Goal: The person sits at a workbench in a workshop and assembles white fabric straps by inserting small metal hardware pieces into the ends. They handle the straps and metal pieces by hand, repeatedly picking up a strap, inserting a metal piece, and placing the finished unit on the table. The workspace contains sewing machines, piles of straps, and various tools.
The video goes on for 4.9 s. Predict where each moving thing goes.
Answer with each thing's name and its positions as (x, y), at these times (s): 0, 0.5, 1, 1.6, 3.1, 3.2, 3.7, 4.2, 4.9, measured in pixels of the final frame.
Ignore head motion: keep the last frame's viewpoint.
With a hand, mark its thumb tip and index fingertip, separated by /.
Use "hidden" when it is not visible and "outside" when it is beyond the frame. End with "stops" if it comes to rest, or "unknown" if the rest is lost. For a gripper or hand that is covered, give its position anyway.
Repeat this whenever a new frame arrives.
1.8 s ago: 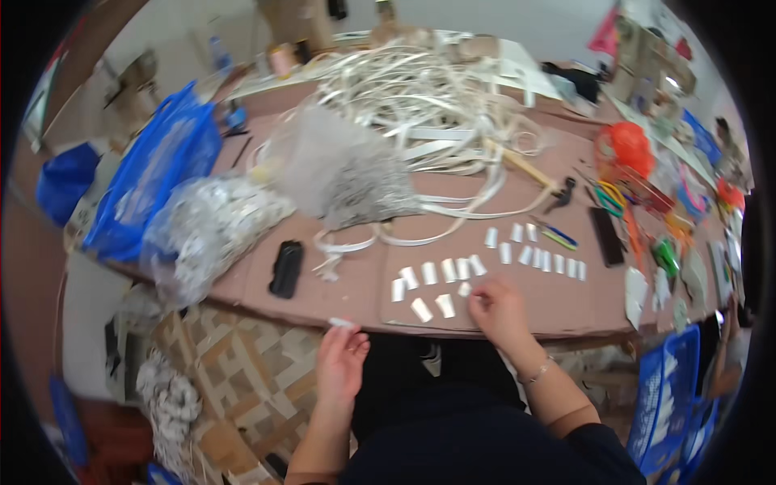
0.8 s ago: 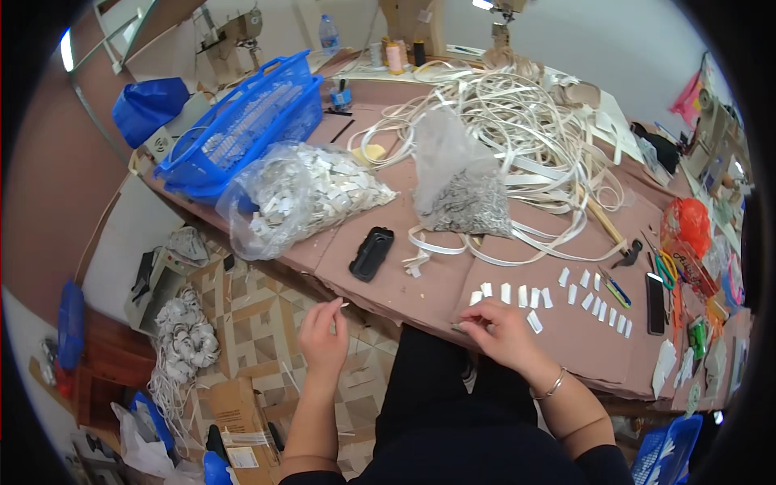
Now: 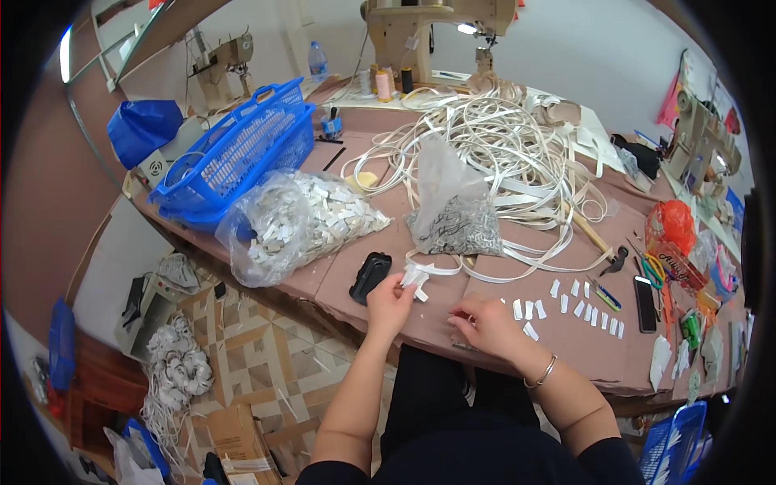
bunch of short white strap pieces: (416, 279) (423, 300) (426, 293) (439, 291) (411, 306) (410, 306) (409, 307) (405, 306) (351, 315)
clear bag of metal hardware: (452, 204) (452, 204) (452, 204) (452, 204) (452, 204) (452, 204) (452, 204) (452, 204) (452, 225)
small white strap piece: hidden hidden hidden (568, 330) hidden hidden hidden (581, 353) (589, 353)
left hand: (414, 285)/(411, 277) (426, 303)/(421, 296) (419, 290)/(414, 290) (420, 293)/(419, 289) (389, 308)/(390, 301) (390, 308)/(390, 301) (388, 308)/(390, 301) (386, 309)/(386, 302) (348, 322)/(349, 320)
right hand: (456, 322)/(457, 313) (439, 318)/(442, 313) (450, 332)/(452, 326) (573, 339)/(574, 336) (591, 352)/(588, 334) (591, 353)/(590, 335) (579, 351)/(578, 330) (592, 346)/(593, 337) (473, 209)/(465, 201)

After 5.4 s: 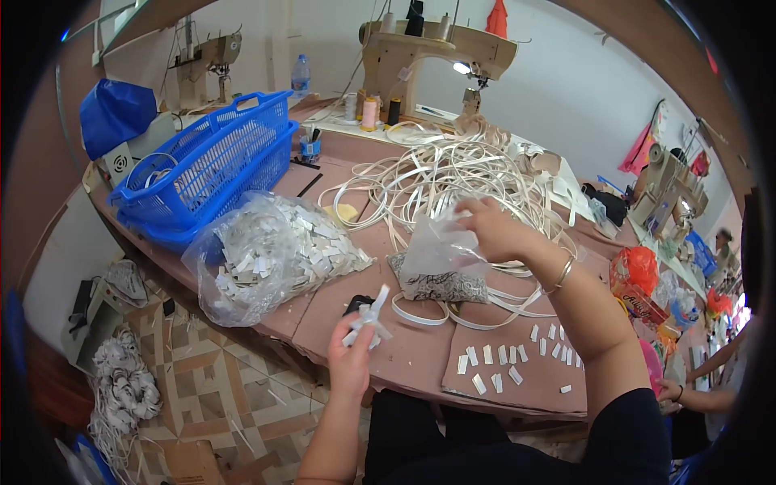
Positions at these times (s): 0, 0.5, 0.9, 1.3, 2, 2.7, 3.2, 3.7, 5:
bunch of short white strap pieces: (367, 320) (385, 256) (387, 275) (385, 292) (346, 338) (377, 331) (378, 318) (367, 322) (314, 355)
clear bag of metal hardware: (441, 262) (436, 251) (446, 260) (442, 257) (444, 264) (456, 270) (448, 268) (448, 268) (439, 277)
handful of metal hardware: hidden hidden hidden hidden hidden (506, 282) (634, 362) (616, 375) (616, 375)
left hand: (368, 324)/(364, 316) (392, 252)/(388, 247) (390, 275)/(388, 267) (384, 296)/(383, 289) (346, 344)/(346, 338) (376, 339)/(375, 331) (375, 327)/(377, 316) (364, 330)/(368, 320) (313, 361)/(313, 352)
right hand: (463, 251)/(455, 229) (406, 242)/(407, 237) (433, 270)/(434, 263) (435, 266)/(436, 257) (430, 250)/(425, 244) (505, 261)/(506, 254) (628, 355)/(630, 352) (619, 358)/(622, 353) (410, 284)/(404, 277)

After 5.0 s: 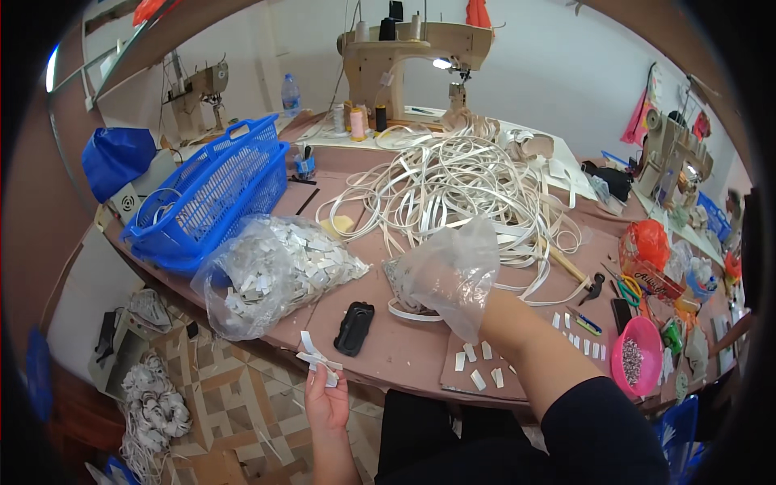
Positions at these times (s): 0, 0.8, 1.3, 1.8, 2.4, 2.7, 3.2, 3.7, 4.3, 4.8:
bunch of short white strap pieces: (319, 361) (330, 357) (355, 341) (358, 329) (340, 344) (318, 365) (314, 366) (302, 372) (331, 358) (342, 342)
clear bag of metal hardware: (443, 276) (436, 285) (456, 278) (449, 284) (449, 284) (436, 277) (442, 286) (446, 284) (454, 286) (468, 291)
handful of metal hardware: hidden hidden (541, 288) (631, 358) hidden hidden hidden hidden hidden hidden
handful of metal hardware: hidden hidden hidden hidden hidden hidden hidden hidden (484, 297) (641, 335)
left hand: (317, 367)/(317, 359) (329, 365)/(330, 356) (351, 350)/(353, 342) (354, 336)/(359, 324) (339, 352)/(339, 344) (317, 370)/(315, 361) (313, 372)/(313, 365) (301, 378)/(301, 372) (329, 365)/(331, 359) (342, 348)/(344, 341)
right hand: (411, 287)/(405, 280) (440, 301)/(437, 286) (537, 271)/(534, 262) (631, 349)/(633, 348) (554, 270)/(553, 277) (420, 288)/(417, 280) (416, 290)/(411, 283) (409, 284)/(402, 273) (471, 281)/(478, 272) (646, 322)/(651, 312)

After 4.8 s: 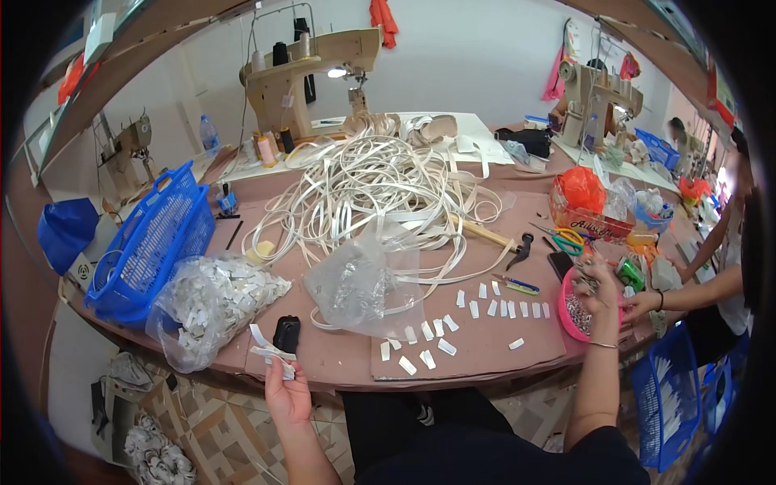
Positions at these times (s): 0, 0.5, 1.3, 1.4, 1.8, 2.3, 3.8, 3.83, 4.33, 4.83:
bunch of short white strap pieces: (273, 353) (280, 352) (281, 355) (281, 355) (247, 377) (228, 413) (284, 371) (284, 372) (275, 362) (282, 365)
clear bag of white strap pieces: (212, 308) (212, 308) (212, 308) (212, 308) (212, 308) (209, 288) (626, 242) (624, 239) (678, 215) (678, 215)
handful of metal hardware: (586, 284) (593, 299) hidden hidden hidden hidden hidden hidden hidden hidden
left hand: (273, 359)/(275, 352) (279, 358)/(280, 351) (281, 361)/(282, 355) (281, 362)/(282, 357) (246, 383)/(246, 377) (230, 417)/(228, 412) (284, 380)/(280, 369) (282, 381)/(281, 370) (274, 371)/(280, 360) (279, 375)/(284, 364)
right hand: (587, 270)/(592, 258) (590, 295)/(594, 288) (602, 293)/(606, 288) (612, 285)/(613, 282) (389, 260)/(380, 251) (199, 220)/(204, 218) (638, 241)/(648, 236) (627, 252)/(635, 247) (550, 335)/(551, 328) (523, 335)/(524, 324)

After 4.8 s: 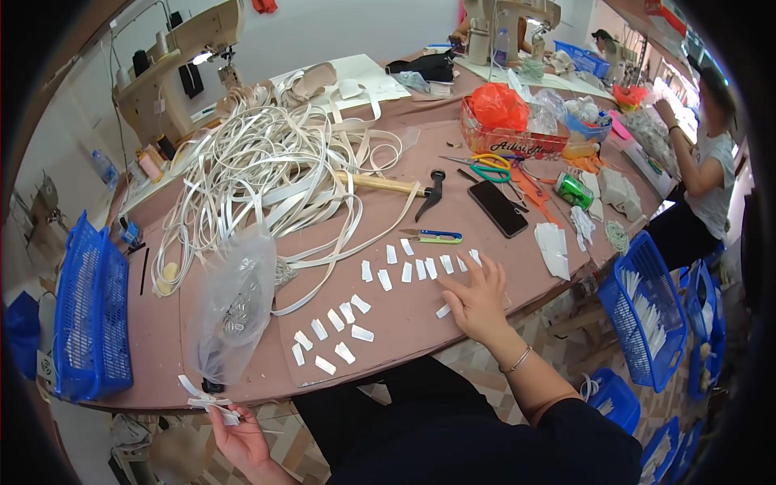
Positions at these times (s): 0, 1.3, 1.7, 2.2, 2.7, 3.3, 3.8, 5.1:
bunch of short white strap pieces: (209, 401) (220, 401) (229, 401) (250, 401) (252, 417) (270, 403) (322, 396) (264, 412)
small white strap piece: (444, 310) (444, 310) (444, 310) (443, 312) (407, 243) stops
left hand: (209, 412)/(210, 399) (212, 404)/(218, 393) (222, 402)/(227, 392) (243, 399)/(245, 390) (250, 418)/(247, 410) (269, 403)/(268, 396) (322, 397)/(322, 392) (263, 412)/(264, 406)
right hand: (449, 296)/(447, 282) (427, 303)/(432, 290) (468, 277)/(467, 268) (449, 307)/(445, 299) (416, 240)/(417, 234) (419, 353)/(421, 349) (370, 381)/(365, 375) (359, 353)/(338, 344)

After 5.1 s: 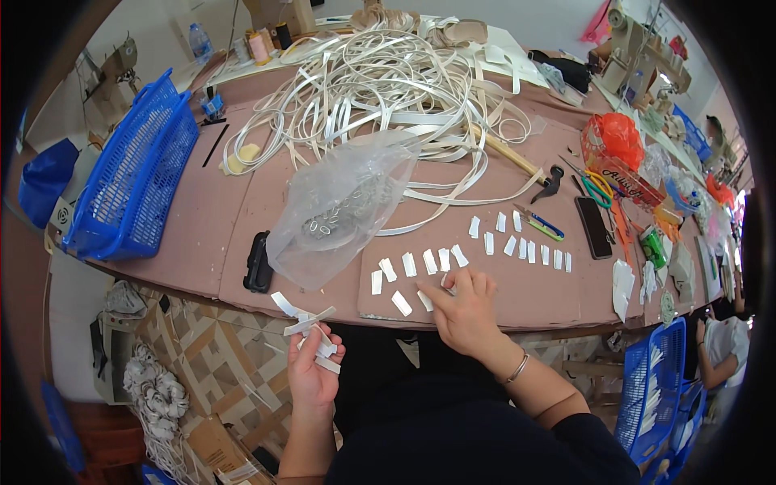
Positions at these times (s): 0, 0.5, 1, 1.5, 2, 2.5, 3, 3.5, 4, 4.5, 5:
bunch of short white strap pieces: (312, 330) (318, 329) (412, 328) (433, 301) (442, 302) (450, 298) (454, 311) (469, 308) (468, 318) (479, 272) (483, 276)
few short white strap pieces: hidden hidden hidden hidden hidden hidden (479, 279) (518, 293) (510, 295) (513, 259) (513, 265)
left hand: (310, 330)/(313, 324) (321, 330)/(323, 324) (416, 331)/(419, 324) (433, 304)/(434, 299) (443, 298)/(446, 296) (452, 293)/(458, 292) (464, 296)/(470, 287) (482, 287)/(485, 278) (480, 292)/(484, 284) (504, 271)/(501, 276) (507, 275)/(503, 282)
right hand: (441, 304)/(424, 287) (485, 287)/(480, 272) (454, 321)/(452, 310) (460, 307)/(454, 300) (458, 293)/(455, 261) (470, 288)/(474, 280) (488, 275)/(490, 276) (523, 286)/(524, 289) (512, 302)/(515, 289) (519, 286)/(520, 276) (521, 289)/(522, 286)

